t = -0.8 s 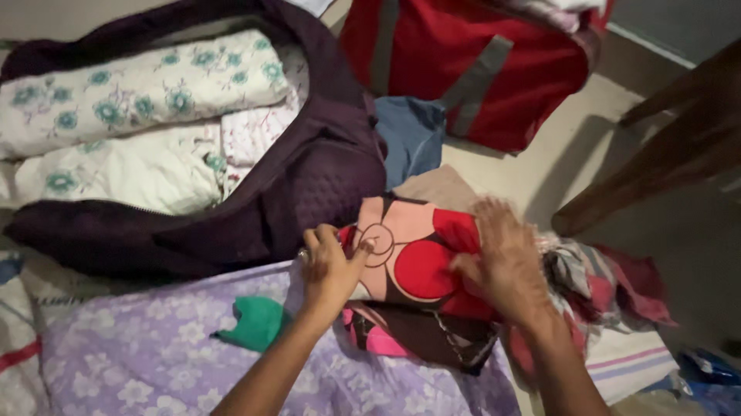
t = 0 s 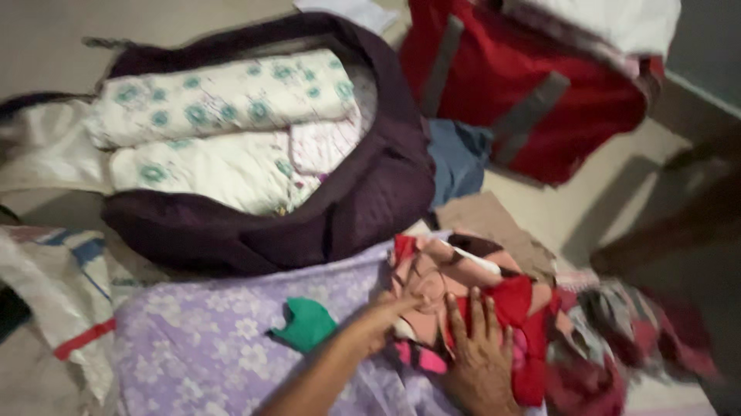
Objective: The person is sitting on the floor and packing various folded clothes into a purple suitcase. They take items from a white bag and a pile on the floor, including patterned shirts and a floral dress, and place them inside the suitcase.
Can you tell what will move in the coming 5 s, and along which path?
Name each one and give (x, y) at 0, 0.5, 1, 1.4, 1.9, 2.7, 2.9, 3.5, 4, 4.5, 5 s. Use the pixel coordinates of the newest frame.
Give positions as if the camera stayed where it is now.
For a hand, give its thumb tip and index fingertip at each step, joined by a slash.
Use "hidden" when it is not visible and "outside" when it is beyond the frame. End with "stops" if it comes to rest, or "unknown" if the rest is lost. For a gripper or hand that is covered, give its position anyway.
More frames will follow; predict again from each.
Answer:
red and peach patterned garment: (469, 306) (561, 205) (327, 146) (341, 143) (332, 150) (334, 180) (332, 165) (345, 190) (334, 188) (351, 184) (338, 175)
left hand: (422, 301)/(427, 304) (367, 195)/(333, 171) (362, 220)/(364, 211) (305, 168)/(314, 163) (344, 195)/(358, 118) (352, 207)/(357, 183) (353, 198)/(360, 166) (325, 223)/(346, 158) (368, 196)/(380, 170) (330, 215)/(354, 160) (310, 192)/(324, 175)
right hand: (434, 354)/(451, 289) (587, 208)/(594, 202) (319, 176)/(288, 143) (331, 179)/(307, 155) (361, 229)/(345, 185) (373, 198)/(365, 190) (371, 176)/(366, 164) (380, 219)/(378, 188) (368, 211)/(363, 179) (370, 219)/(368, 182) (359, 212)/(367, 173)

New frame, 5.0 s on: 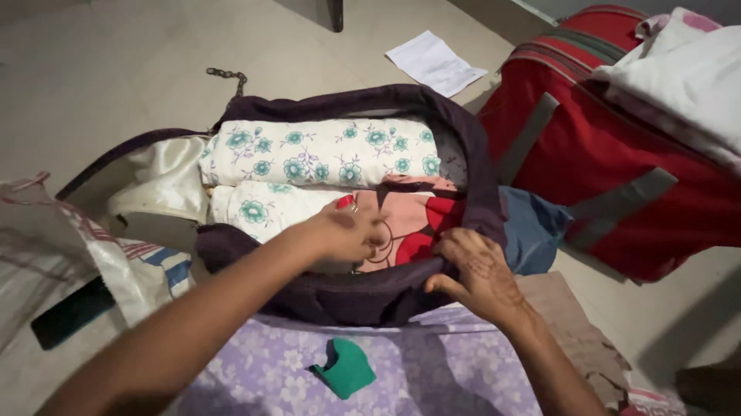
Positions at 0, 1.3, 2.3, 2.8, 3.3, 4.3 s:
red and peach patterned garment: (399, 225) (332, 183) stops
folded beige cloth: (570, 329) (565, 317) (529, 372) (517, 359) stops
pink and grey floral cloth: (648, 404) (648, 404) outside outside (722, 324) outside
left hand: (376, 254)/(391, 236) (549, 361)/(575, 350) (464, 357)/(434, 313) (624, 405)/(620, 368) (584, 177)/(621, 134) outside
right hand: (424, 287)/(438, 247) (550, 360)/(574, 343) outside outside/(689, 411) outside outside

